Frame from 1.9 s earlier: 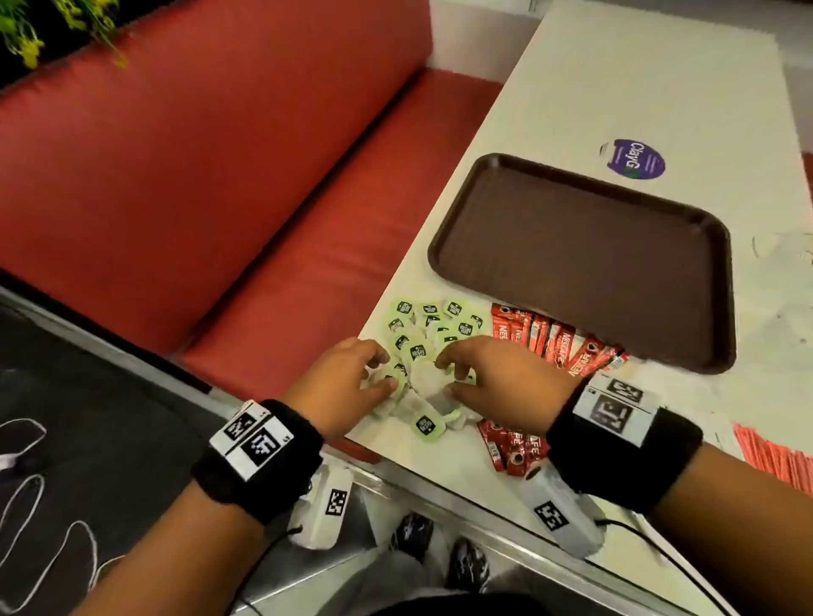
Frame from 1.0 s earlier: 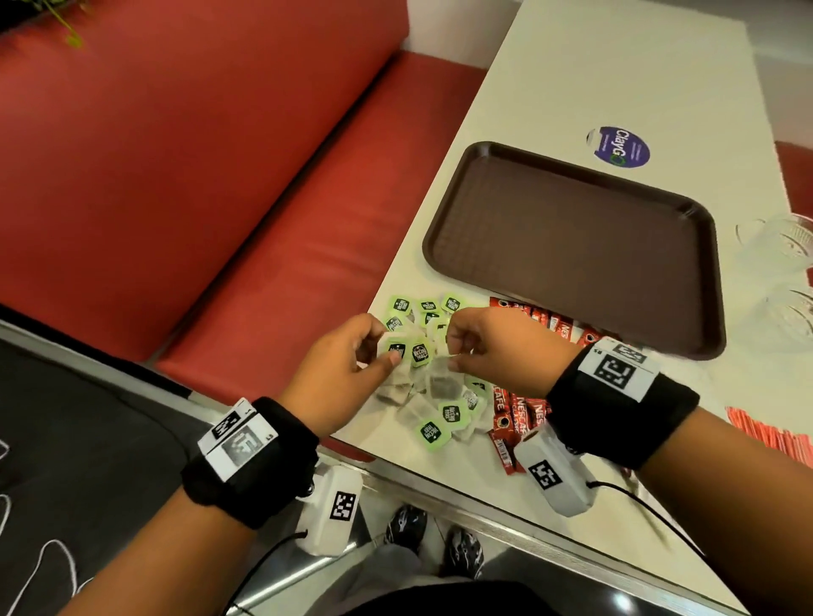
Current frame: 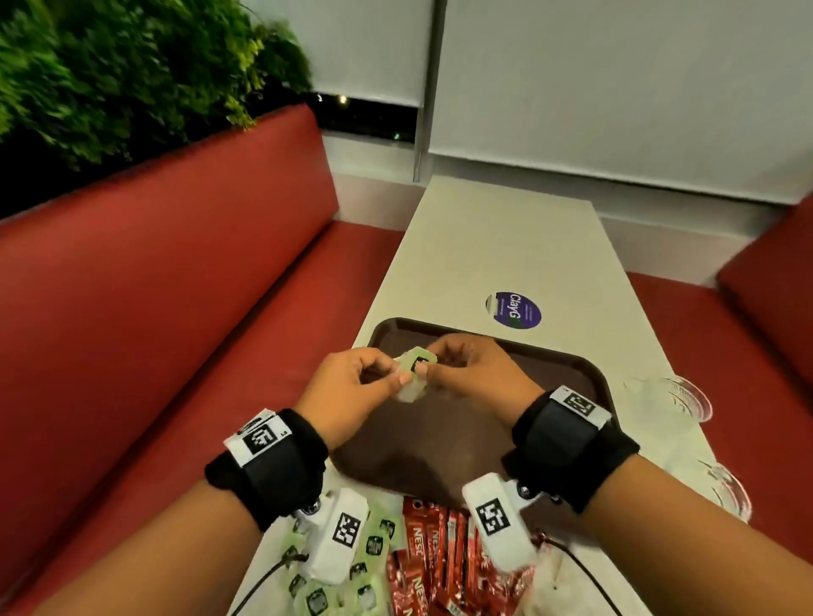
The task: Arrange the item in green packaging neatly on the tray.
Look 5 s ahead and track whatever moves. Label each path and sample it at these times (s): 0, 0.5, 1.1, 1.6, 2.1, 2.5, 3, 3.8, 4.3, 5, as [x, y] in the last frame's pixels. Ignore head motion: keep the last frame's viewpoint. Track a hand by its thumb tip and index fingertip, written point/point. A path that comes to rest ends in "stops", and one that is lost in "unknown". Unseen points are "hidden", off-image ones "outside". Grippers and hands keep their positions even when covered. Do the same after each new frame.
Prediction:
green-tagged tea bag: [406, 377] [401, 334] [401, 340] [404, 341] [403, 337] stops
green-tagged tea bag: [418, 368] [443, 332] [419, 334] stops
green-tagged tea bag: hidden hidden hidden hidden hidden hidden hidden hidden [381, 512] [408, 346]
left hand: [407, 375]/[405, 380] [400, 325]/[405, 320] [395, 331]/[403, 326] [407, 337]/[403, 330] [406, 333]/[399, 328] [357, 412]/[348, 418] [347, 527]/[332, 495] [342, 540]/[340, 500] [361, 449]/[360, 421] [389, 359]/[386, 342]
right hand: [418, 366]/[420, 364] [446, 324]/[447, 322] [419, 331]/[427, 332] [422, 335]/[429, 326] [418, 335]/[426, 332] [396, 425]/[402, 419] [365, 557]/[373, 518] [348, 578]/[373, 553] [382, 490]/[384, 481] [401, 350]/[403, 353]

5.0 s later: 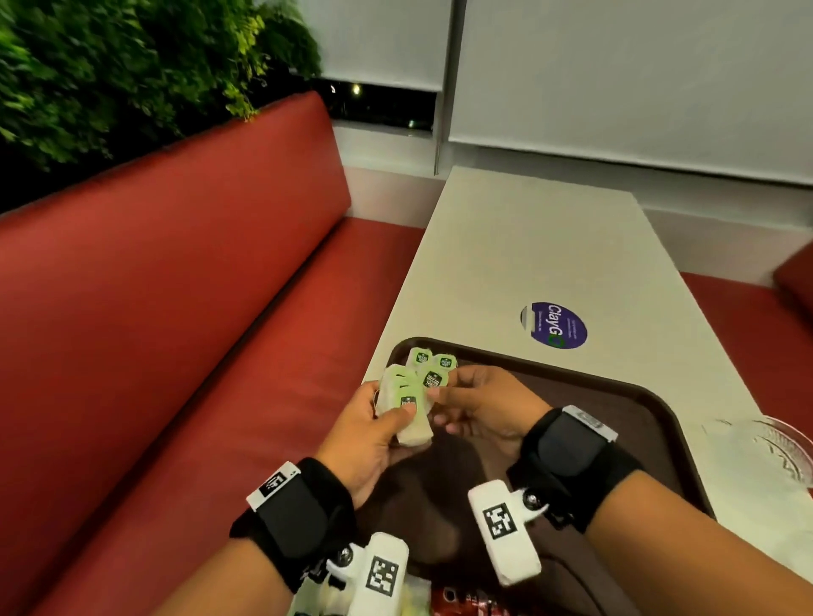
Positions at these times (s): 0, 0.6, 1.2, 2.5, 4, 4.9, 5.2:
green-tagged tea bag: [433, 382] [412, 373] stops
green-tagged tea bag: [410, 414] [370, 407] [366, 414] [430, 359] hidden [436, 376] [436, 376]
green-tagged tea bag: hidden hidden hidden [391, 346] [399, 388] stops
green-tagged tea bag: hidden hidden hidden hidden [358, 353] [421, 348] [429, 392]
left hand: [412, 405]/[407, 382] [372, 394]/[369, 377] [368, 400]/[363, 383] [392, 345]/[394, 336] [363, 356]/[364, 346] [380, 348]/[390, 345] [379, 357]/[393, 344]
right hand: [427, 392]/[428, 394] [415, 376]/[428, 368] [420, 369]/[434, 364] [437, 352]/[445, 351] [400, 380]/[415, 375] [432, 335]/[438, 336] [434, 378]/[440, 379]

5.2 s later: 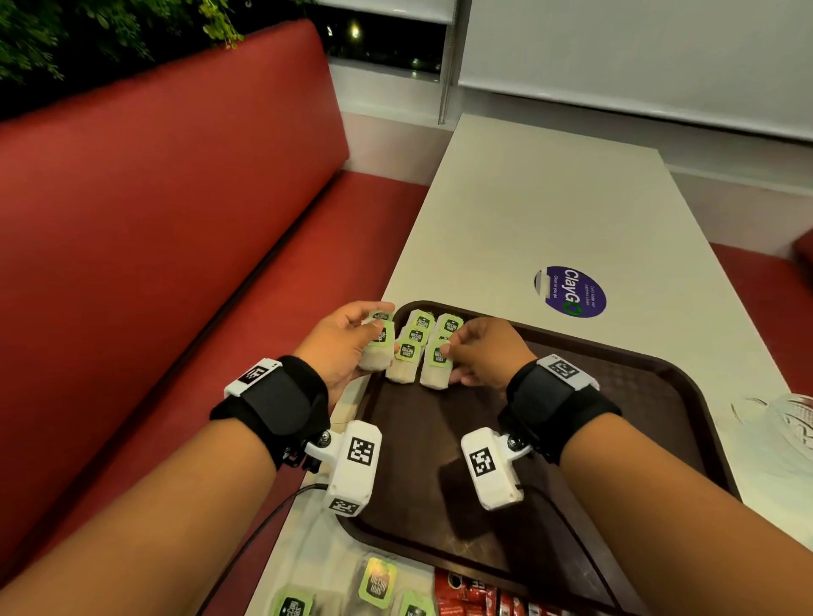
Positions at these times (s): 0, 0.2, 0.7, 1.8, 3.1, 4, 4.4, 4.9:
green-tagged tea bag: [377, 344] [381, 348] [405, 342] [429, 386] [434, 369] stops
green-tagged tea bag: [380, 319] [379, 326] [392, 369] [399, 372] [404, 359] stops
green-tagged tea bag: hidden hidden hidden hidden hidden outside outside [330, 606]
left hand: [381, 323]/[397, 309] [384, 330]/[398, 313] [401, 347]/[399, 318] [415, 355]/[401, 346] [345, 494]/[340, 485] outside outside outside/[349, 612]
right hand: [441, 347]/[447, 349] [439, 348]/[456, 353] [404, 329]/[410, 347] [423, 371]/[443, 363] [358, 592]/[372, 553] outside outside outside

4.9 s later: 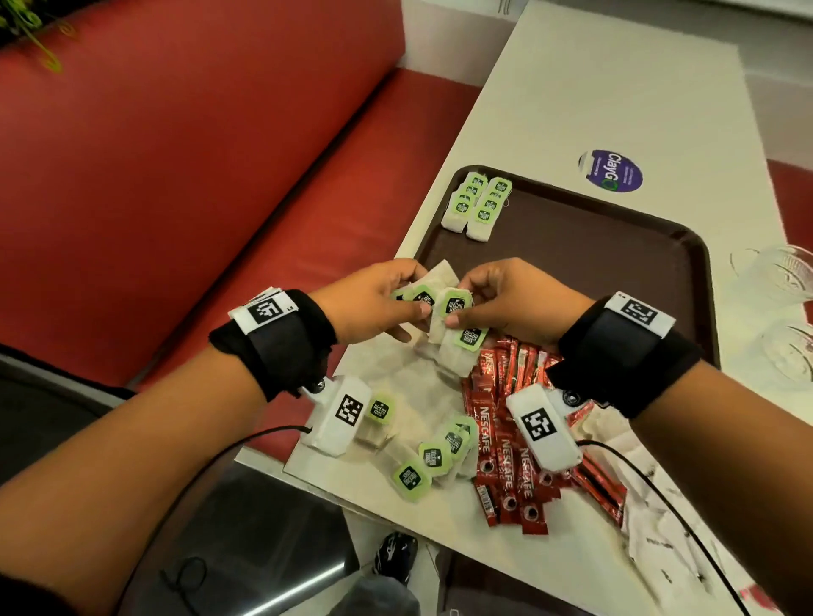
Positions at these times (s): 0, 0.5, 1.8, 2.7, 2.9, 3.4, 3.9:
green-tagged tea bag: [461, 348] [487, 251] [458, 211] [465, 205] stops
green-tagged tea bag: [450, 311] [469, 228] [425, 202] [476, 233] [475, 235] hidden hidden
green-tagged tea bag: hidden hidden hidden [428, 207] [431, 210] [446, 218] [445, 219]
green-tagged tea bag: [420, 297] [447, 235] [404, 199] [418, 222] [420, 226] [429, 221] [432, 227]
left hand: [428, 309]/[433, 299] [477, 246]/[478, 220] [424, 198]/[428, 189] [429, 209]/[435, 207] [428, 214]/[438, 210] [443, 219]/[451, 214] [423, 219]/[440, 209]
right hand: [446, 321]/[450, 312] [478, 221]/[483, 225] [455, 205]/[471, 207] [475, 224]/[492, 226] [472, 230]/[495, 221] [456, 206]/[457, 206] [456, 217]/[464, 211]

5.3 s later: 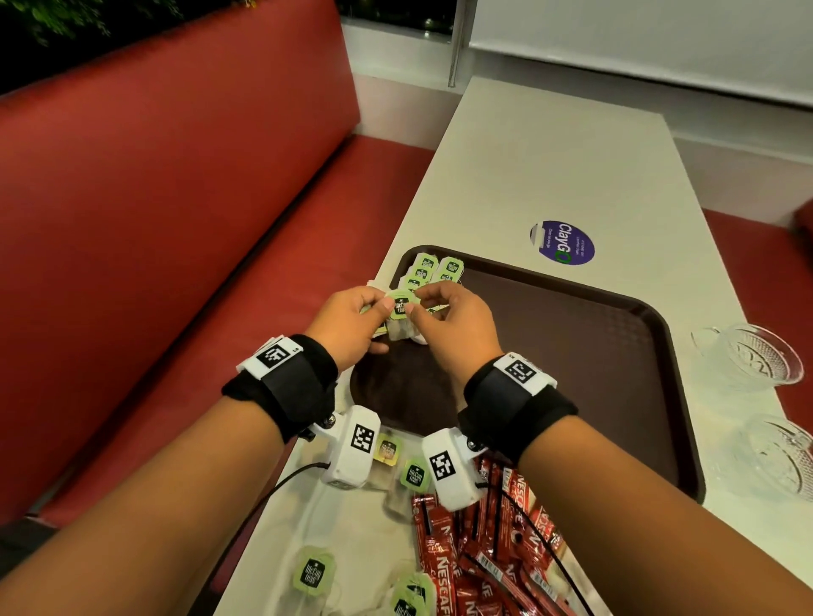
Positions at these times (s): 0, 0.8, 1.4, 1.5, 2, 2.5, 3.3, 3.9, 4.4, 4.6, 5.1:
green-tagged tea bag: hidden [344, 314] [381, 331] [379, 317] [425, 317] [420, 332] [427, 323] [431, 316] stops
green-tagged tea bag: [379, 325] [350, 336] [379, 344] [391, 342] [377, 309] [377, 319] [400, 341] [420, 349] [414, 354] [409, 365] [409, 365]
green-tagged tea bag: [309, 582] [309, 582] [309, 582] [309, 582] [309, 582] [309, 582] [309, 582] [309, 582] [309, 582] [309, 582] [320, 556]
left hand: [390, 297]/[398, 310] [338, 323]/[364, 322] [379, 331]/[365, 296] [391, 331]/[374, 293] [373, 303]/[380, 295] [372, 313]/[372, 314] [404, 322]/[399, 297] [358, 350]/[364, 339] [363, 343]/[356, 338] [356, 383]/[350, 382] outside/[331, 533]
right hand: [408, 302]/[413, 299] [400, 323]/[414, 321] [385, 283]/[399, 312] [375, 293]/[392, 316] [434, 323]/[442, 322] [424, 339]/[431, 346] [402, 339]/[414, 342] [425, 357]/[431, 358] [410, 357]/[435, 368] [390, 397]/[417, 401] outside/[374, 574]

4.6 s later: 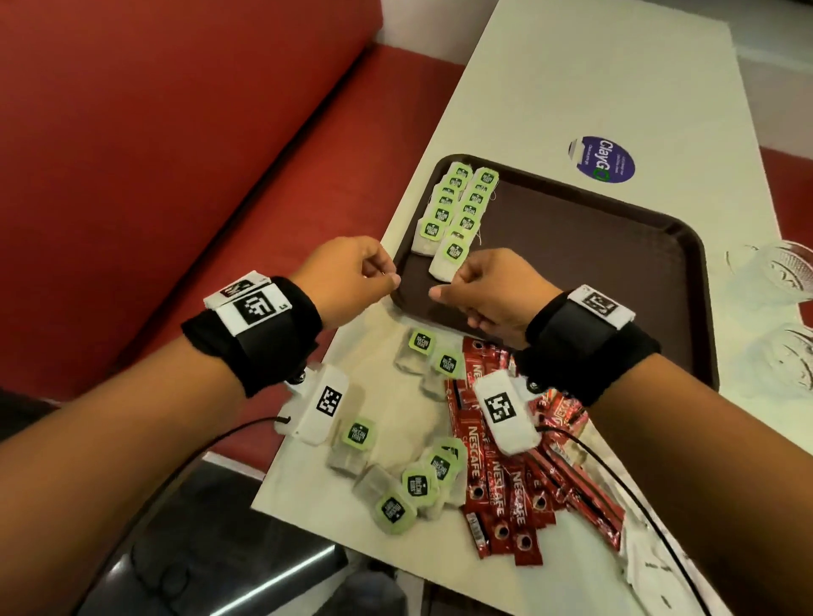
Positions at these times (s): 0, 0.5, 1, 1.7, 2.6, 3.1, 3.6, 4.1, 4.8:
green-tagged tea bag: [353, 445] [356, 436] [357, 449] [382, 440] [393, 314] [384, 268] [378, 231] [371, 235] [383, 238]
green-tagged tea bag: [386, 502] [386, 502] [386, 502] [386, 502] [412, 353] [426, 276] [399, 218] [394, 218] [397, 237]
green-tagged tea bag: [418, 485] [418, 485] [412, 479] [409, 452] [412, 369] hidden hidden hidden [404, 215]
green-tagged tea bag: [440, 467] hidden hidden [445, 453] [457, 383] [466, 277] [443, 254] [429, 232] [432, 224]
left hand: [398, 274]/[391, 274] [366, 466]/[372, 406] [358, 467]/[359, 433] [370, 464]/[383, 449] [412, 320]/[406, 302] [450, 281]/[446, 260] [400, 233]/[395, 223] [393, 232]/[388, 222] [404, 228]/[402, 224]
right hand: [430, 289]/[455, 294] [408, 514]/[413, 437] [421, 486]/[417, 447] [429, 432]/[428, 422] [430, 357]/[430, 344] [445, 255]/[450, 249] [447, 267]/[454, 255] [444, 240]/[446, 222] [411, 200]/[422, 218]

